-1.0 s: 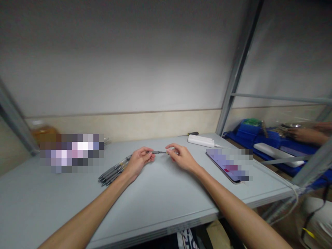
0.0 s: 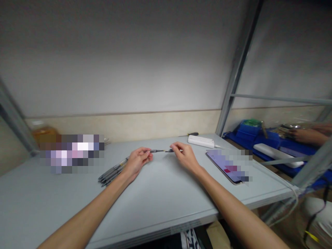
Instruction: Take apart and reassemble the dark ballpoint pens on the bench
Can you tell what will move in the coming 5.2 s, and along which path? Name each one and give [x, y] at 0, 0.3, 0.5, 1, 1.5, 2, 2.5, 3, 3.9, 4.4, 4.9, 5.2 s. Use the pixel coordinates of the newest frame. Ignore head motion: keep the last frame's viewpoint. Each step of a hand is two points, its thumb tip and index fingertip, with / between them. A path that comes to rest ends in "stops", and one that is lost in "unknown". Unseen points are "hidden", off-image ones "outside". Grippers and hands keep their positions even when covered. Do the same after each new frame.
dark ballpoint pen: [163, 151] [163, 149] [163, 150] [163, 151] [163, 153] [163, 151] [162, 151] [162, 153] [161, 156] [161, 157] [162, 155] [182, 152]
left hand: [152, 152]/[151, 151] [152, 151]/[150, 150] [151, 151]/[150, 150] [150, 151]/[149, 150] [151, 152]/[150, 151] [150, 151]/[149, 151] [150, 151]/[149, 153] [153, 152]/[150, 152] [156, 156]/[156, 164] [155, 159]/[157, 161] [158, 160]/[160, 159] [162, 165]/[163, 158]
right hand: [172, 146]/[170, 150] [172, 146]/[172, 152] [171, 146]/[171, 152] [169, 151]/[168, 149] [167, 151]/[170, 159] [169, 150]/[169, 155] [168, 152]/[167, 152] [169, 152]/[169, 159] [168, 152]/[173, 160] [168, 152]/[167, 160] [169, 149]/[169, 155] [185, 135]/[183, 139]

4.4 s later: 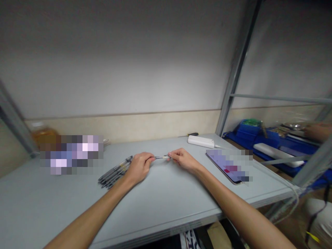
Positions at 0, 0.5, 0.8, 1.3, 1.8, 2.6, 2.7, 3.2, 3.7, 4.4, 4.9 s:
dark ballpoint pen: [161, 158] [162, 155] [182, 152] [182, 151] [182, 148] [181, 148] [181, 148] [183, 149] [189, 155] [196, 160] [202, 159]
left hand: [155, 159]/[157, 162] [158, 161]/[160, 159] [162, 165]/[163, 159] [161, 165]/[160, 165] [159, 165]/[158, 168] [158, 165]/[158, 170] [158, 166]/[158, 170] [157, 166]/[157, 171] [157, 167]/[157, 171] stops
right hand: [168, 153]/[167, 161] [169, 150]/[169, 156] [185, 135]/[183, 139] [182, 132]/[186, 139] [185, 127]/[185, 136] [185, 126]/[185, 135] [187, 125]/[186, 135] [184, 130]/[186, 137] unknown

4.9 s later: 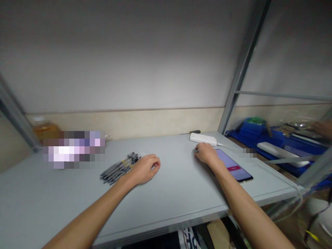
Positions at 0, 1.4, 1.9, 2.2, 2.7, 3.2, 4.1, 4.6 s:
dark ballpoint pen: [204, 157] [212, 162] stops
dark ballpoint pen: hidden hidden [149, 164] [158, 166] [163, 158] [164, 156] [165, 164] [167, 160]
left hand: [158, 165]/[159, 169] [139, 159]/[145, 159] [156, 163]/[159, 164] [164, 165]/[165, 165] [158, 160]/[159, 160] [159, 161]/[160, 160] [158, 163]/[160, 165] [166, 164]/[165, 161]
right hand: [197, 154]/[196, 150] [177, 160]/[175, 158] [172, 163]/[170, 160] [163, 170]/[164, 168] [170, 153]/[171, 157] [169, 156]/[169, 157] [167, 161]/[169, 164] [168, 155]/[171, 158]

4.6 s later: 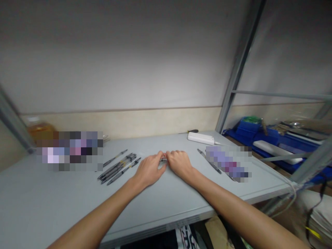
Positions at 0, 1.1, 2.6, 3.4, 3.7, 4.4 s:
dark ballpoint pen: [164, 159] [163, 155] [164, 152] [163, 153] [163, 150] [161, 145]
left hand: [164, 164]/[163, 161] [157, 152]/[156, 161] [153, 148]/[150, 160] [154, 148]/[147, 160] [153, 147]/[146, 160] [146, 143]/[143, 154]
right hand: [166, 155]/[169, 158] [165, 157]/[165, 155] [169, 153]/[166, 150] [169, 152]/[168, 153] [171, 150]/[169, 148] [178, 141]/[176, 138]

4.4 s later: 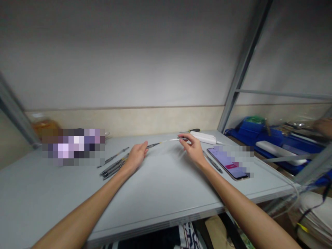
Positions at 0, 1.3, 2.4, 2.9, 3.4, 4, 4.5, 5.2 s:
dark ballpoint pen: [162, 142] [163, 143] [166, 149] [168, 151] [168, 152] [167, 150] stops
left hand: [148, 141]/[144, 152] [149, 142]/[145, 153] [155, 146]/[149, 158] [157, 150]/[155, 156] [158, 152]/[156, 154] [157, 149]/[154, 154] [157, 150]/[154, 154] [156, 149]/[154, 151]
right hand: [180, 139]/[178, 137] [179, 141]/[177, 139] [173, 148]/[170, 146] [172, 147]/[173, 155] [171, 147]/[175, 158] [171, 149]/[170, 148] [171, 148]/[171, 153] [172, 149]/[170, 146]

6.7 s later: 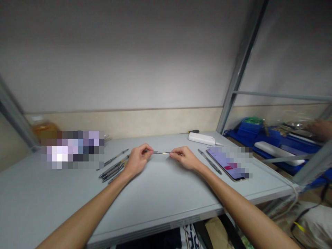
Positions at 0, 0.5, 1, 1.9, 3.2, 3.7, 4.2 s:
dark ballpoint pen: [164, 153] [165, 151] [165, 152] [166, 153] [166, 153] [168, 150] [189, 153]
left hand: [152, 152]/[153, 154] [155, 153]/[156, 152] [154, 155]/[156, 160] [154, 153]/[158, 155] [158, 155]/[157, 159] [164, 157]/[163, 160] [163, 157]/[163, 157]
right hand: [170, 154]/[170, 159] [170, 152]/[168, 149] [170, 152]/[169, 153] [170, 150]/[173, 157] [169, 152]/[173, 155] [174, 144]/[173, 147] [190, 134]/[190, 144]

